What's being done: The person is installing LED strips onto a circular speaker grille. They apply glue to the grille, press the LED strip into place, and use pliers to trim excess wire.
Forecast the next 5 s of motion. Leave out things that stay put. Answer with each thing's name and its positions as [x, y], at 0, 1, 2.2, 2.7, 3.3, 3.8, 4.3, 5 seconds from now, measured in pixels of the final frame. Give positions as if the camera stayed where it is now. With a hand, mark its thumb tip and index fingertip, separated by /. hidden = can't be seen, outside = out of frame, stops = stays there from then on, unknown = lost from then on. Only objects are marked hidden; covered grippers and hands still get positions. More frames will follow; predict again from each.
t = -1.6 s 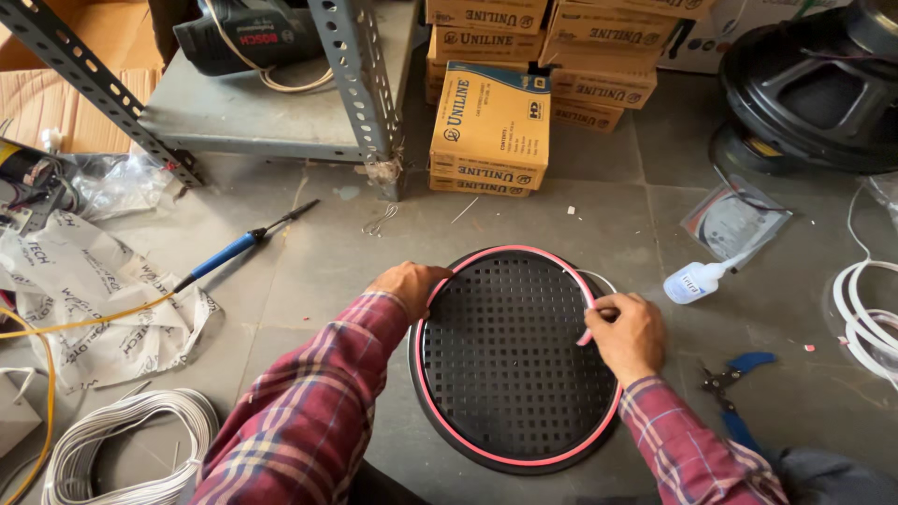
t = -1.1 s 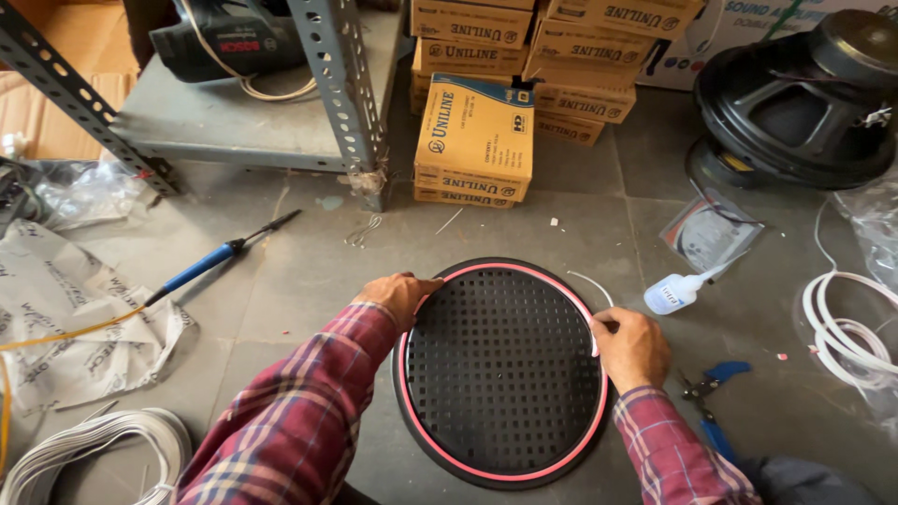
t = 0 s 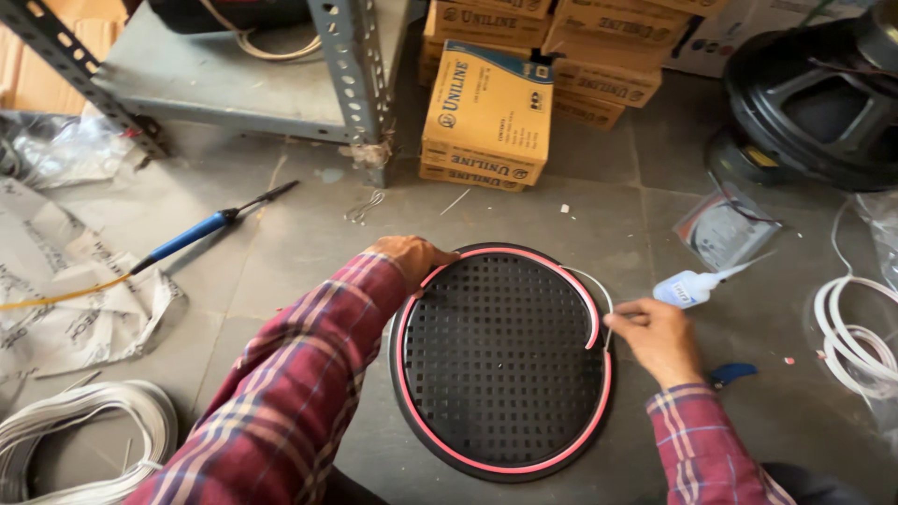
pink LED strip with white lead: [553, 265] [542, 264] [539, 262] [507, 250] [495, 250] [491, 250] [492, 250] [535, 261]
small white glue bottle: [685, 289] [685, 289] [576, 271] [523, 267] [511, 262] [509, 256] [510, 256] [527, 245]
right hand: [612, 321]/[623, 312] [647, 314]/[709, 309] [582, 286]/[586, 259] [544, 281]/[535, 254] [532, 275]/[521, 248] [529, 270]/[517, 243] [529, 266]/[518, 247] [547, 254]/[539, 233]

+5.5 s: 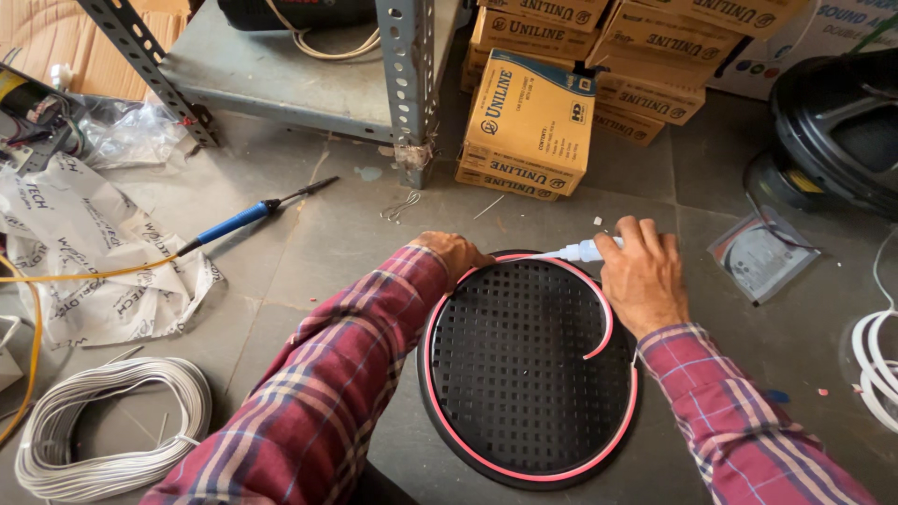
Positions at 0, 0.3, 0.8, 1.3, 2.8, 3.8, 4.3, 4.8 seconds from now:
pink LED strip with white lead: [577, 271] [579, 271] [582, 271] [584, 272] [558, 258] [531, 257] stops
small white glue bottle: [586, 251] [603, 247] [627, 255] [648, 269] [725, 304] stops
left hand: [450, 285]/[498, 264] [459, 280]/[499, 263] [452, 280]/[499, 261] [448, 285]/[498, 259] [470, 273]/[497, 259] stops
right hand: [608, 261]/[601, 239] [624, 259]/[616, 238] [648, 270]/[644, 250] [669, 286]/[665, 263] [574, 263]/[565, 250] [578, 268]/[545, 255] stops

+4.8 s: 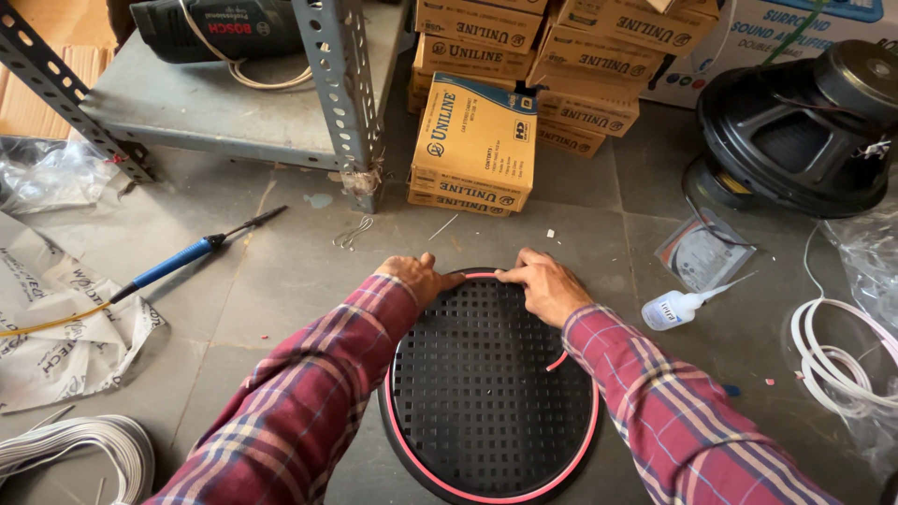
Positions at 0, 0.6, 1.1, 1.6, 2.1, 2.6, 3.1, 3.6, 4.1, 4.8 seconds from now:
pink LED strip with white lead: [485, 275] [484, 275] [490, 274] [489, 273] [488, 272] [493, 272] [539, 288] [548, 292] [519, 288] [430, 312]
left hand: [422, 297]/[467, 273] [429, 295]/[465, 271] [454, 290]/[481, 268] [462, 287]/[488, 266] [459, 291]/[486, 266] [460, 292]/[485, 267] [459, 288]/[487, 264] [451, 290]/[486, 247] [429, 293]/[436, 278] [357, 385]/[349, 378]
right hand: [529, 286]/[500, 276] [529, 290]/[499, 276] [530, 291]/[497, 278] [528, 290]/[496, 275] [524, 283]/[497, 273] [530, 286]/[506, 276] [590, 346]/[586, 306] [586, 442]/[605, 438] [573, 437]/[571, 443] [571, 348]/[579, 323]

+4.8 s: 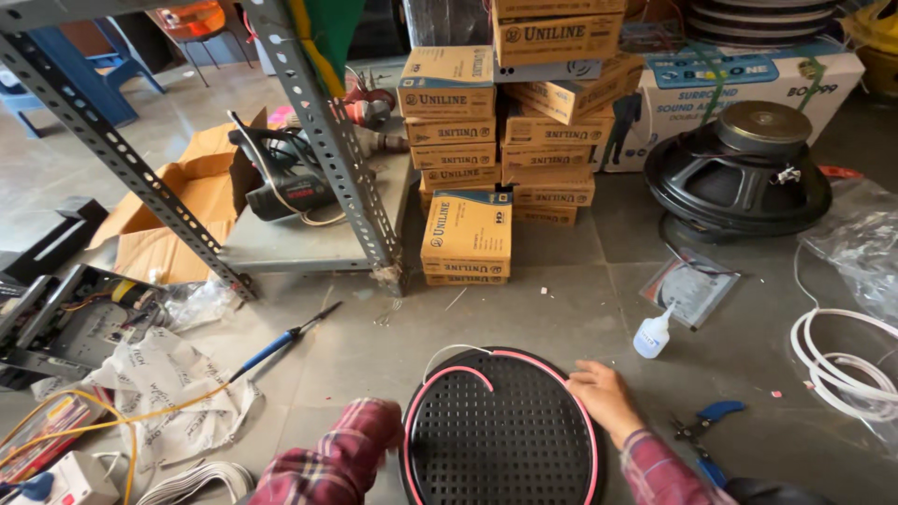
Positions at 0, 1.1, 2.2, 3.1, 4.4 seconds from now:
pink LED strip with white lead: [452, 369] [469, 374] [519, 356] [484, 377] [464, 366]
left hand: [398, 434]/[392, 431] [452, 344]/[447, 339] [498, 379]/[491, 385] [474, 377]/[471, 364] [461, 343]/[439, 332]
right hand: [569, 382]/[578, 362] [549, 385]/[549, 371] [516, 399]/[523, 396] [544, 391]/[549, 385] [481, 371]/[480, 361]

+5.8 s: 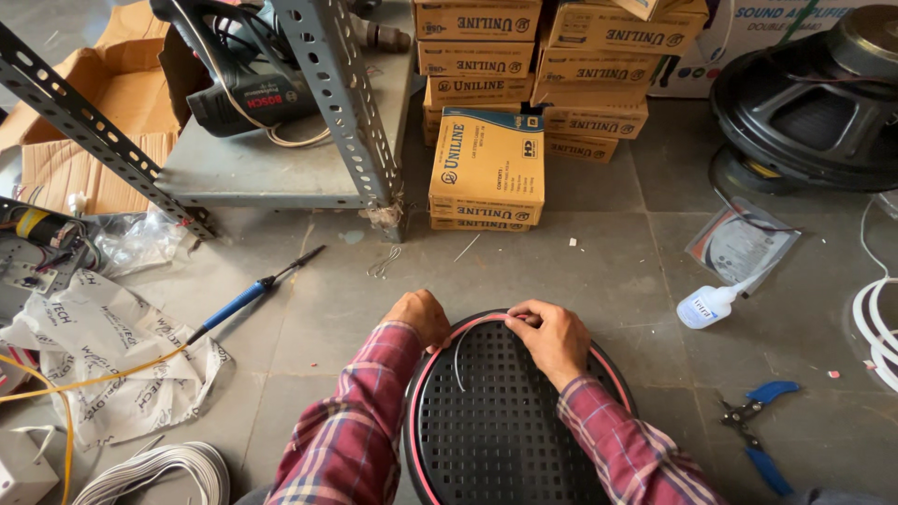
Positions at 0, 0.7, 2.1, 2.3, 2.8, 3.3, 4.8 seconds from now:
pink LED strip with white lead: [484, 318] [484, 316] [486, 316] [485, 316] [485, 318] [483, 317] [503, 317]
blue-handled cutting pliers: [749, 422] [749, 422] [749, 422] [749, 422] [749, 422] [749, 422] [665, 379]
left hand: [447, 337]/[443, 342] [456, 338]/[465, 322] [457, 333]/[463, 322] [461, 331]/[462, 322] [460, 330]/[464, 322] [460, 330]/[462, 321] [466, 323]/[451, 313]
right hand: [507, 321]/[515, 314] [510, 319]/[509, 311] [511, 316]/[510, 308] [507, 315]/[508, 309] [507, 317]/[507, 312] [505, 323]/[507, 308] [673, 446]/[670, 354]

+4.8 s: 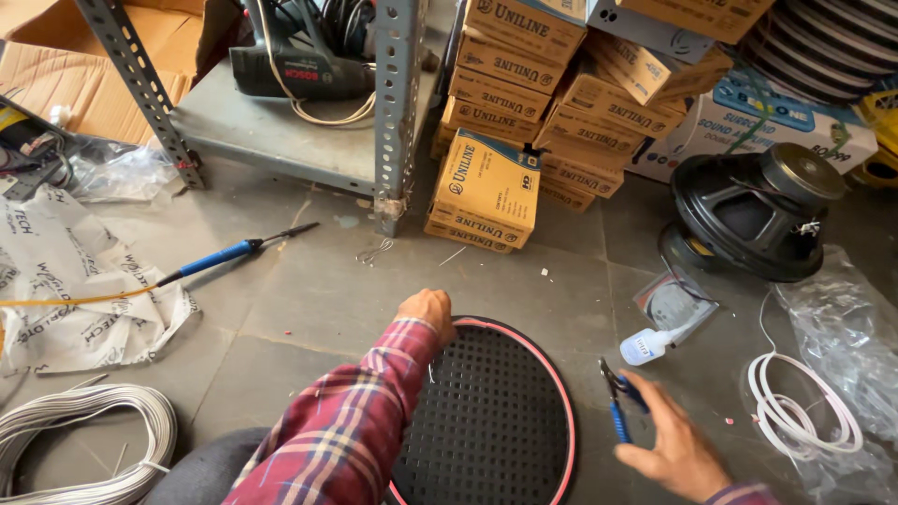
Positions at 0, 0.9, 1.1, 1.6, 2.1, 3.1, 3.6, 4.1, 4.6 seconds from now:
pink LED strip with white lead: [488, 324] [502, 330] [505, 331] [501, 335] [507, 335] [508, 339] [509, 336] [528, 352] [528, 350]
blue-handled cutting pliers: [619, 396] [517, 323] [514, 313] [489, 320] [486, 321] stops
left hand: [454, 322]/[441, 312] [469, 325]/[464, 322] [469, 319]/[468, 320] [469, 320]/[466, 316] [477, 327]/[471, 316] [478, 327]/[471, 317] [466, 321]/[470, 312] stops
right hand: [621, 450]/[628, 374] [537, 338]/[523, 310] [531, 318]/[526, 302] [510, 325]/[507, 302] [510, 322]/[507, 300] [499, 322]/[499, 297] [488, 310]/[499, 307] [492, 327]/[494, 299] [502, 330]/[502, 307]

